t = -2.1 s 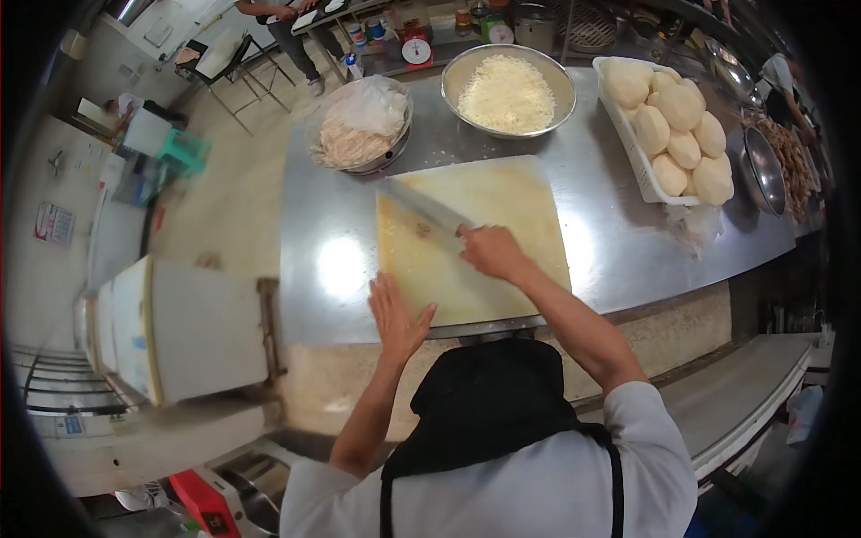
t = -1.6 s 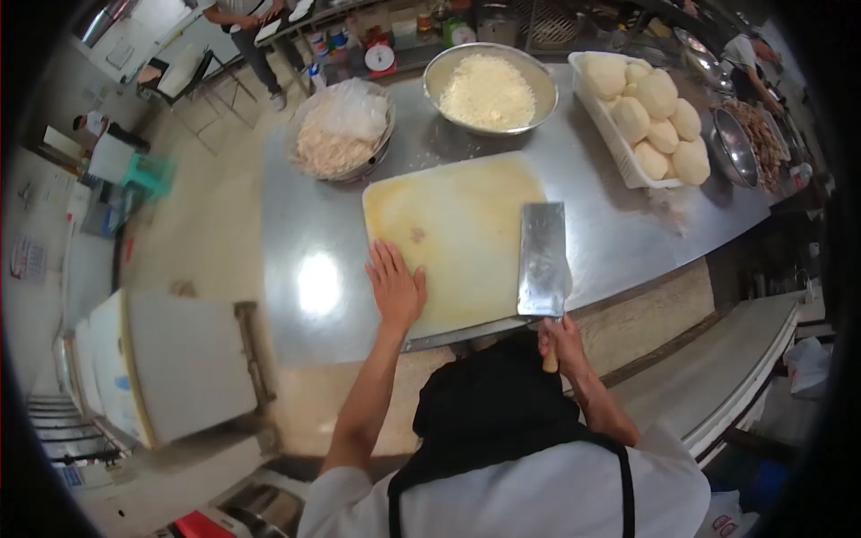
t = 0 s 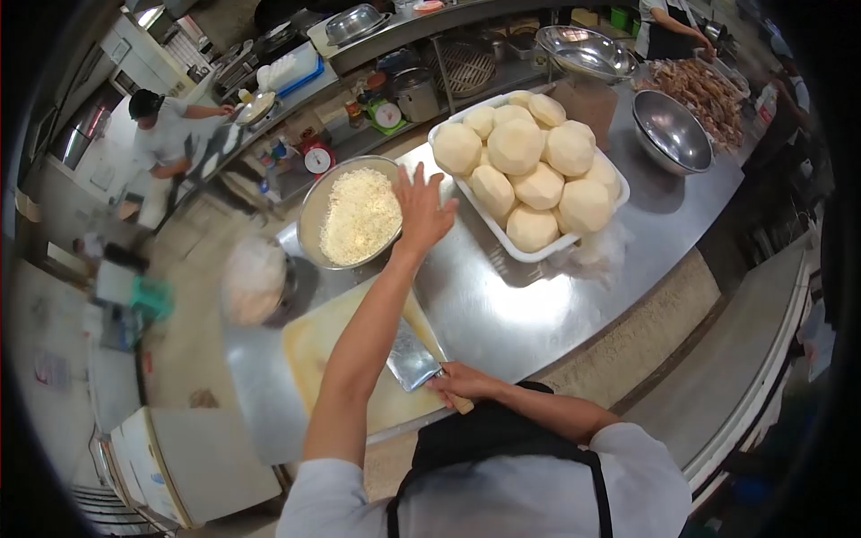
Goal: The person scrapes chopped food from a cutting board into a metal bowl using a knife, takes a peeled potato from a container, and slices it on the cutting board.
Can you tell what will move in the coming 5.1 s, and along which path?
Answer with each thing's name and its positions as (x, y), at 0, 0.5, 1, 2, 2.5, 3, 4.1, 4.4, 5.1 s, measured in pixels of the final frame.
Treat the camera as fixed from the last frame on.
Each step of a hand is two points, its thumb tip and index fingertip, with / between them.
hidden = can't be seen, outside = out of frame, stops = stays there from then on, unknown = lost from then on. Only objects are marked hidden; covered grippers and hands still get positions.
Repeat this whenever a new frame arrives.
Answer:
steel cleaver with wooden handle: (414, 360) (382, 321) (384, 326) (348, 368) (350, 374) (352, 374) (329, 370) (329, 366) (326, 378)
large peeled potato: (515, 145) (517, 135) (529, 168) (331, 385) (339, 393) (346, 393) stops
left hand: (452, 203)/(439, 174) (535, 155)/(501, 115) (538, 194)/(514, 142) (318, 377)/(318, 369) (324, 378)/(324, 375) (333, 380)/(332, 375) (336, 385)/(338, 377) stops
right hand: (425, 386)/(431, 387) (426, 383)/(430, 384) (431, 381)/(434, 383) (375, 405)/(389, 397) (379, 408)/(395, 405) (383, 416)/(398, 411) (359, 405)/(376, 406) (358, 403)/(374, 403) (360, 418)/(377, 416)

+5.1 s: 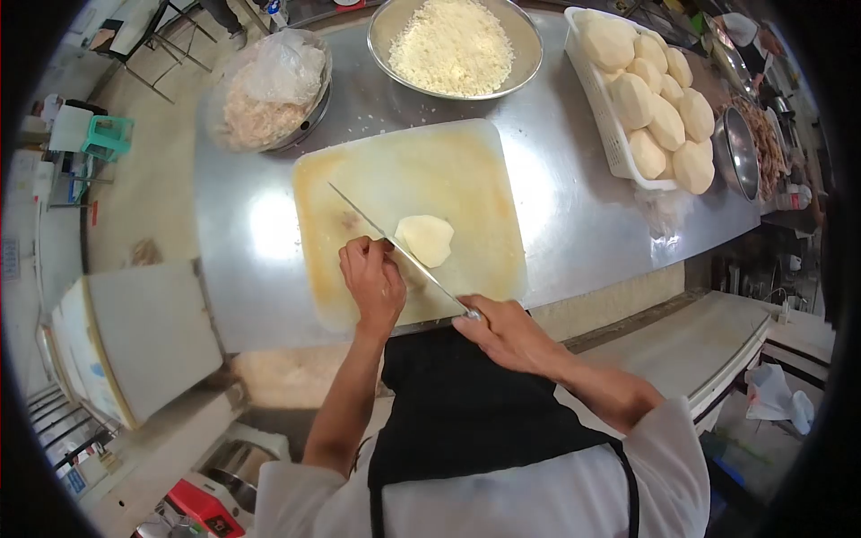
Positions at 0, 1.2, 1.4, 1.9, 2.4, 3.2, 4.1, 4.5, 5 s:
steel cleaver with wooden handle: (397, 246) (387, 240) (399, 253) (394, 251) (388, 244) (400, 266) (437, 212) (486, 203) (504, 202)
large peeled potato: (401, 269) (401, 272) (403, 276) (402, 276) (401, 274) (400, 284) (337, 264) (367, 267) (367, 267)
left hand: (382, 259)/(389, 245) (380, 262)/(386, 253) (379, 262)/(385, 251) (375, 261)/(382, 252) (375, 265)/(381, 257) (375, 265)/(381, 258) (339, 269)/(313, 246) (465, 263)/(455, 218) (456, 237)/(450, 211)
right hand: (458, 318)/(463, 313) (432, 299)/(443, 298) (452, 324)/(464, 325) (439, 313)/(452, 315) (428, 303)/(441, 309) (455, 339)/(461, 335) (486, 282)/(484, 291) (511, 272)/(511, 275) (526, 278)/(517, 279)

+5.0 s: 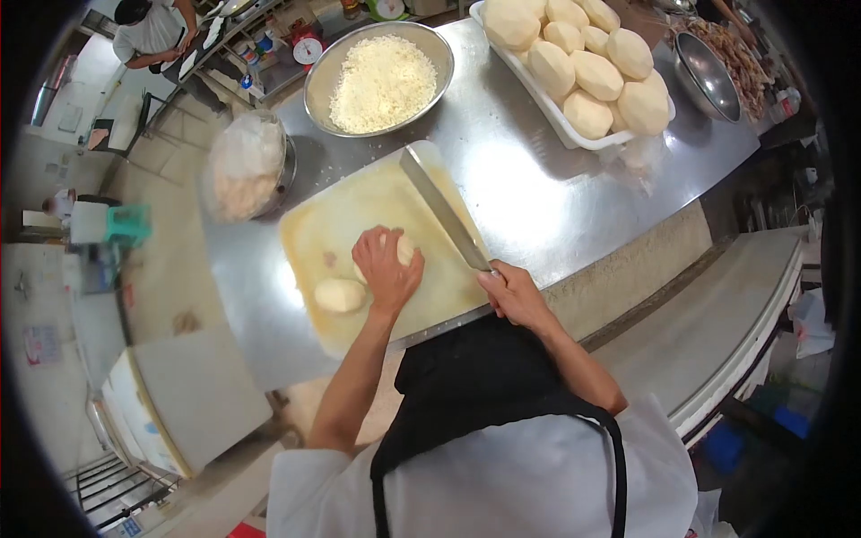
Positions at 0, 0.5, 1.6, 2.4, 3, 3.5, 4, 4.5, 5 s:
steel cleaver with wooden handle: (443, 210) (386, 241) (370, 278) (347, 262) (349, 271) (343, 265) (344, 273) stops
large peeled potato: (340, 295) (339, 296) (375, 288) stops
left hand: (415, 253)/(402, 231) (308, 280)/(304, 275) (354, 280)/(356, 269) (354, 281)/(354, 272) (353, 281)/(353, 273) (353, 285)/(352, 277) stops
right hand: (479, 274)/(479, 277) (442, 301)/(445, 300) (423, 324)/(437, 314) (388, 300)/(404, 297) (391, 310)/(415, 314) (389, 306)/(405, 299) (391, 318)/(413, 317) (395, 326)/(412, 322) (386, 314)/(400, 306)

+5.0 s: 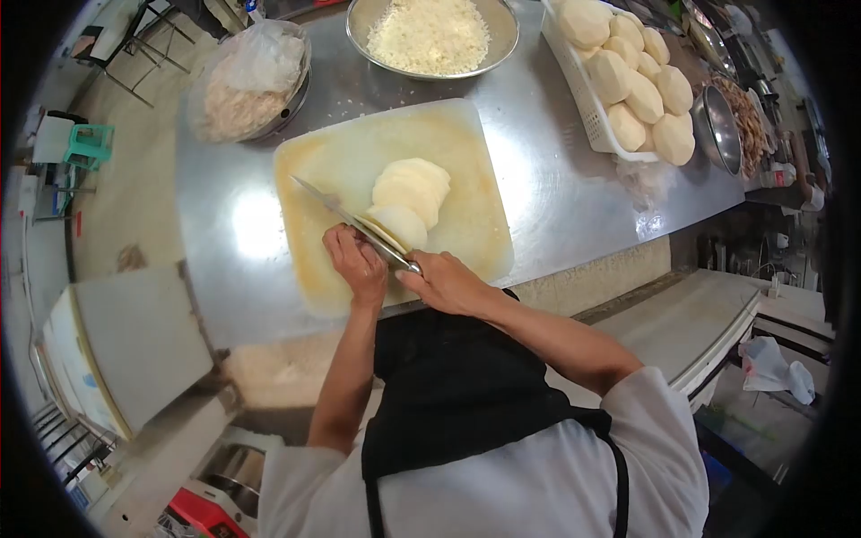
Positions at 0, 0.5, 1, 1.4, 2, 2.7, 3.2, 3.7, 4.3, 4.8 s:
steel cleaver with wooden handle: (357, 225) (357, 227) (358, 235) (358, 241) (355, 240) (344, 234) (339, 237) (341, 244) stops
left hand: (361, 241)/(357, 230) (361, 250)/(360, 242) (361, 253)/(362, 245) (361, 252)/(360, 246) (359, 257)/(358, 248) (358, 256)/(357, 249) (357, 259)/(357, 255) stops
right hand: (403, 275)/(414, 269) (403, 278)/(413, 269) (410, 290)/(428, 291) (417, 303)/(432, 302) (411, 302)/(424, 295) (391, 281)/(410, 283) (392, 290)/(408, 286) (395, 298)/(409, 294) stops

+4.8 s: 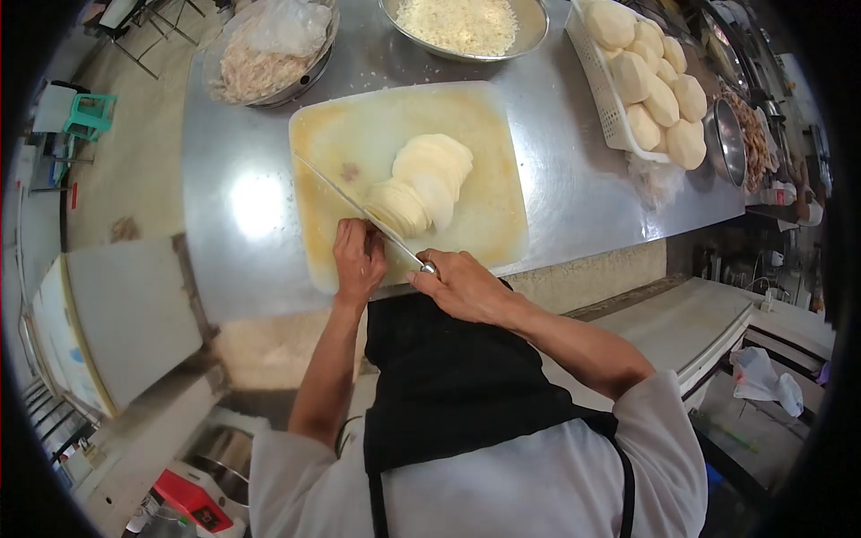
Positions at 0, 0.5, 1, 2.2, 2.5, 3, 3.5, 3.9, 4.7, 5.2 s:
steel cleaver with wooden handle: (363, 213) (362, 212) (359, 209) (477, 142) (491, 143) (491, 143) (491, 143) (491, 143) (513, 143) (520, 139)
large peeled potato: (398, 208) (399, 208) (399, 209) (436, 177) (436, 177) (434, 179) (443, 190) (443, 190) (418, 179) (403, 190)
left hand: (371, 237)/(372, 230) (371, 237)/(372, 232) (369, 239)/(372, 233) (436, 213)/(411, 170) (438, 211)/(413, 179) (420, 201)/(403, 173) (459, 235)/(478, 240) (459, 252)/(474, 264) (468, 183)/(460, 134) (467, 161)/(456, 140)
right hand: (413, 272)/(426, 273) (411, 274)/(426, 275) (408, 272)/(421, 271) (498, 217)/(513, 187) (461, 216)/(470, 212) (457, 194)/(464, 194) (509, 278)/(458, 298) (508, 307)/(444, 318) (551, 231)/(540, 196) (554, 230)/(535, 216)

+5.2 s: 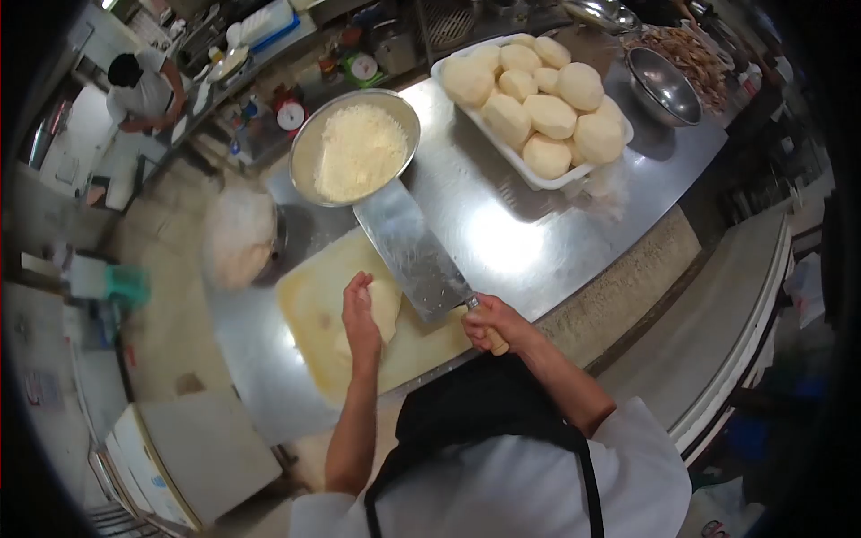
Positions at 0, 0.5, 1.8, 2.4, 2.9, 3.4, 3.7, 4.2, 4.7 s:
steel cleaver with wooden handle: (412, 253) (417, 262) (434, 255) (443, 258) (492, 263) (518, 259) (478, 264) (422, 268) (437, 264)
large peeled potato: (378, 309) (378, 309) (376, 307) (365, 285) (365, 285) (365, 285) (365, 285) (365, 285) (376, 274)
peeled potato: (517, 85) (517, 85) (517, 85) (517, 85) (517, 85) (521, 79) (440, 84) (298, 332) (295, 332)
left hand: (374, 292)/(373, 274) (312, 359)/(314, 351) (391, 339)/(347, 311) (367, 296)/(331, 272) (527, 93)/(515, 71) (540, 89)/(503, 60) (465, 101)/(411, 75) (310, 336)/(277, 336) (393, 298)/(354, 274)
right hand: (464, 315)/(451, 308) (451, 320)/(451, 314) (464, 314)/(467, 306) (471, 317)/(473, 315) (528, 321)/(525, 315) (555, 328)/(552, 319) (526, 321)/(528, 319) (466, 323)/(469, 315) (473, 329)/(474, 317)

